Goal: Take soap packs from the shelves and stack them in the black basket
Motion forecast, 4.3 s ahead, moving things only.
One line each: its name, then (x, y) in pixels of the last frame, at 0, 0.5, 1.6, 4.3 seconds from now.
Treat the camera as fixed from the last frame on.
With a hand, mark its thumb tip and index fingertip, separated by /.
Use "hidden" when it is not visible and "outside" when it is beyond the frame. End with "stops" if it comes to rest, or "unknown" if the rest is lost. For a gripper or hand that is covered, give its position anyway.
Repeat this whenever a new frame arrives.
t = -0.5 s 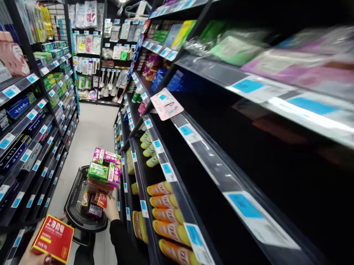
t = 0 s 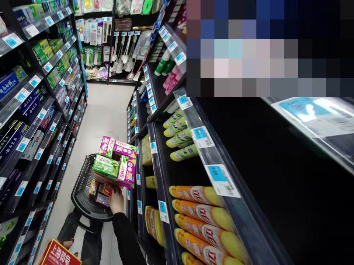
right hand: (111, 195)/(110, 185) (117, 239)/(112, 220) unknown

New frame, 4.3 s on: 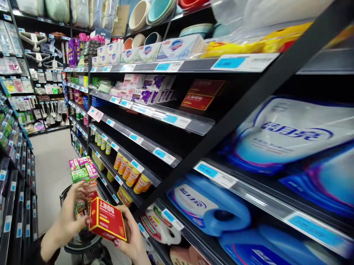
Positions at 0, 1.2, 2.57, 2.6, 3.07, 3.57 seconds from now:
red Shanghai soap box: (108, 219) (102, 240) (114, 242) (114, 242) (107, 255) (98, 242)
left hand: (89, 224)/(87, 186) (93, 254)/(102, 213) (110, 263)/(100, 216) (109, 264)/(99, 217) outside/(95, 234) (93, 228)/(100, 247)
right hand: (117, 243)/(115, 210) (93, 254)/(105, 217) (126, 259)/(127, 253) (125, 263)/(127, 251) outside/(120, 232) (104, 253)/(97, 235)

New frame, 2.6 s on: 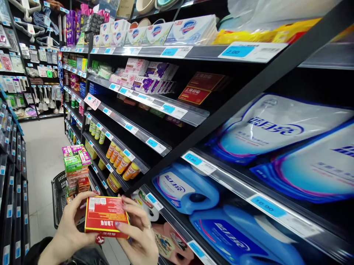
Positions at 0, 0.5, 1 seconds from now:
red Shanghai soap box: (106, 216) (99, 228) (90, 218)
left hand: (101, 234)/(93, 196) (91, 245)/(89, 211) (85, 206)/(90, 222)
right hand: (116, 233)/(119, 222) (112, 248)/(111, 209) (94, 226)/(89, 212)

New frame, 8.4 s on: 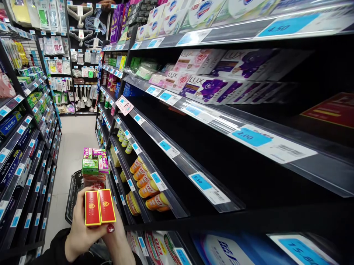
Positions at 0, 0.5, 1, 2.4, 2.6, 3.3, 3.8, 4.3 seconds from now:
red Shanghai soap box: (92, 208) (92, 207) (89, 208) (92, 212) (98, 208) (98, 211) (96, 191) (105, 208)
red Shanghai soap box: (107, 206) (106, 205) (107, 207) (95, 194) (99, 189) (98, 195) (94, 209) (102, 229)

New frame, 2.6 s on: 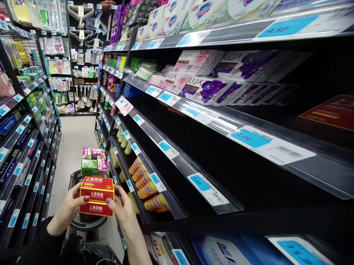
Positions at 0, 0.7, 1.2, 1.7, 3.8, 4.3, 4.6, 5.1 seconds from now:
red Shanghai soap box: (96, 208) (96, 211) (94, 191) (103, 208) (88, 214) (100, 213) (99, 211) (100, 203)
red Shanghai soap box: (97, 189) (96, 195) (92, 209) (100, 229) (65, 202) (78, 203) (79, 207) (97, 219)
left hand: (89, 194)/(90, 183) (91, 213)/(89, 184) (90, 216)/(86, 184) (93, 243)/(91, 190) unknown
right hand: (107, 196)/(108, 184) (104, 211)/(107, 184) (103, 242)/(109, 184) (102, 238)/(113, 199) (89, 256)/(100, 194) (101, 231)/(109, 194) (103, 226)/(105, 191) (108, 218)/(110, 189)

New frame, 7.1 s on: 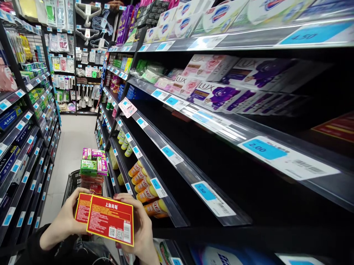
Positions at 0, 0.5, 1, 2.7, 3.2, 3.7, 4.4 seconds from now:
red Shanghai soap box: (111, 219) (118, 194) (137, 210) (95, 200) (111, 211) (110, 212) (97, 208)
red Shanghai soap box: (83, 208) (94, 210) (91, 207) (94, 219) stops
left hand: (95, 232)/(89, 195) (95, 229)/(89, 195) (89, 227)/(86, 192) (95, 206)/(90, 193) (101, 226)/(99, 196) (100, 224)/(101, 196) (91, 223)/(93, 201)
right hand: (120, 249)/(122, 203) (131, 197)/(126, 188) (145, 233)/(145, 199) (102, 203)/(101, 197) unknown

